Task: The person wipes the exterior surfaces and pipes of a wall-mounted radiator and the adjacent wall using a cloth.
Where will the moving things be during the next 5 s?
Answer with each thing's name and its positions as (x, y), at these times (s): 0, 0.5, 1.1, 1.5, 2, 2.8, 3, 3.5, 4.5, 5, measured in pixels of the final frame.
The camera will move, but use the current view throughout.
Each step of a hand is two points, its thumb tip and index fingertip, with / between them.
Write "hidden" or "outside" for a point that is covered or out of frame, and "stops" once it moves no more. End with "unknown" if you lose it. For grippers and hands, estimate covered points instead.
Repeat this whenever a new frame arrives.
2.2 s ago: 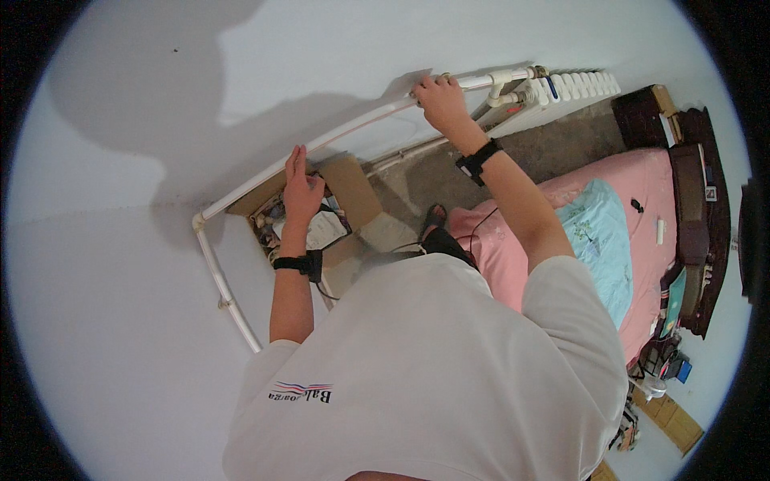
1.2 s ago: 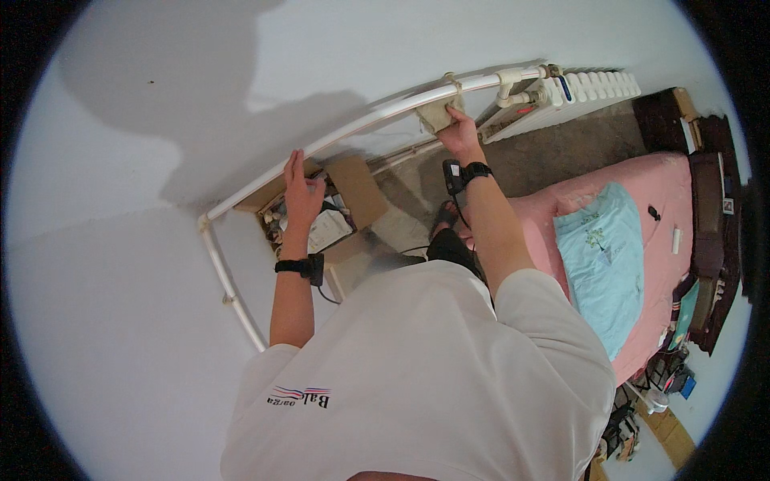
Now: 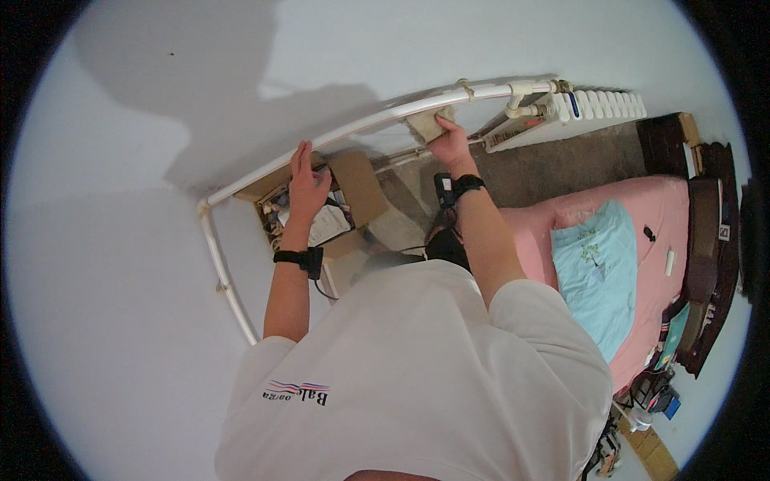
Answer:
beige cleaning cloth: (427, 124) (355, 151) (393, 154) (387, 126) (319, 149) (330, 137) (315, 143) (244, 183) (265, 176) (347, 135)
left hand: (325, 172)/(308, 141) (330, 174)/(312, 141) (331, 177)/(316, 143) (359, 162)/(349, 142) (330, 148)/(333, 146) (336, 144)/(313, 140) (321, 151)/(298, 146) (253, 186)/(229, 190) (279, 181)/(251, 176) (356, 149)/(333, 134)
right hand: (437, 115)/(428, 107) (362, 142)/(351, 138) (394, 151)/(392, 143) (383, 132)/(391, 112) (347, 157)/(340, 137) (384, 121)/(389, 115) (383, 119)/(390, 114) (386, 119)/(393, 113) (387, 122)/(389, 117) (383, 123)/(386, 117)

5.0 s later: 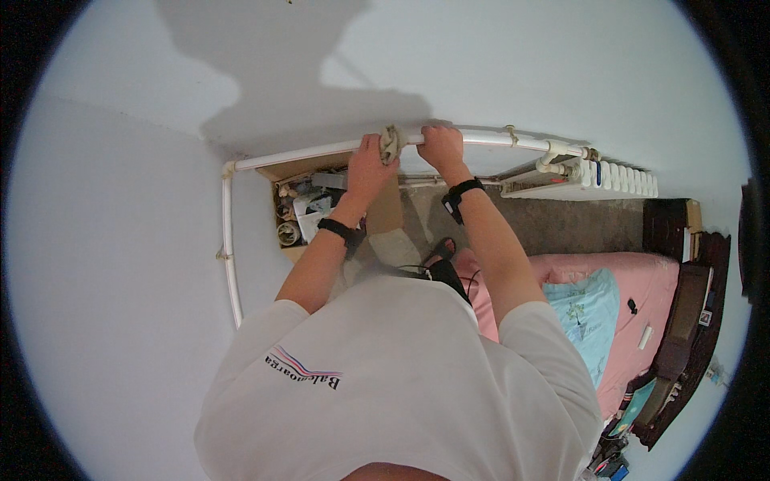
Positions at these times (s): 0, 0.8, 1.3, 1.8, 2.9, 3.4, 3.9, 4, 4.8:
beige cleaning cloth: (391, 144) (269, 167) (235, 177) (238, 171) (289, 171) (326, 162) (243, 175) (240, 174) (317, 165)
left hand: (396, 160)/(378, 139) (280, 171)/(260, 169) (244, 177)/(233, 178) (248, 172)/(229, 171) (298, 175)/(279, 167) (333, 169)/(317, 158) (258, 174)/(234, 173) (252, 174)/(227, 177) (323, 169)/(306, 159)

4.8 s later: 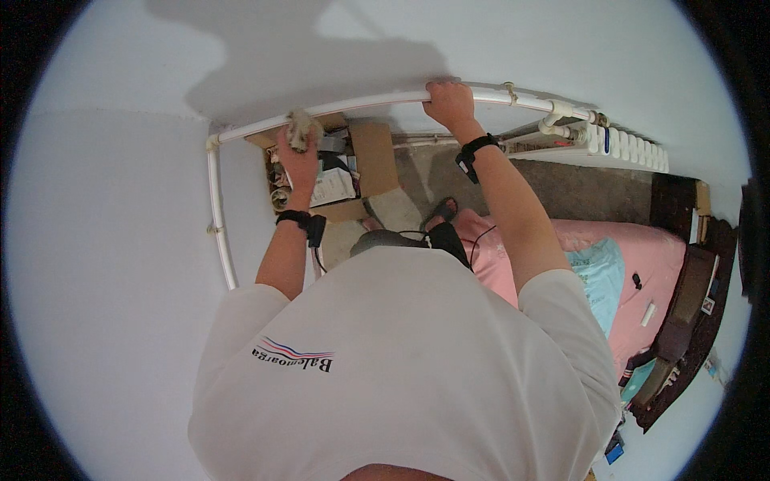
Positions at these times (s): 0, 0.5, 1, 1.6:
beige cleaning cloth: (302, 130) (385, 121) (371, 118) (290, 139)
left hand: (309, 133)/(291, 125) (394, 130)/(376, 115) (381, 123)/(365, 112) (296, 143)/(282, 135)

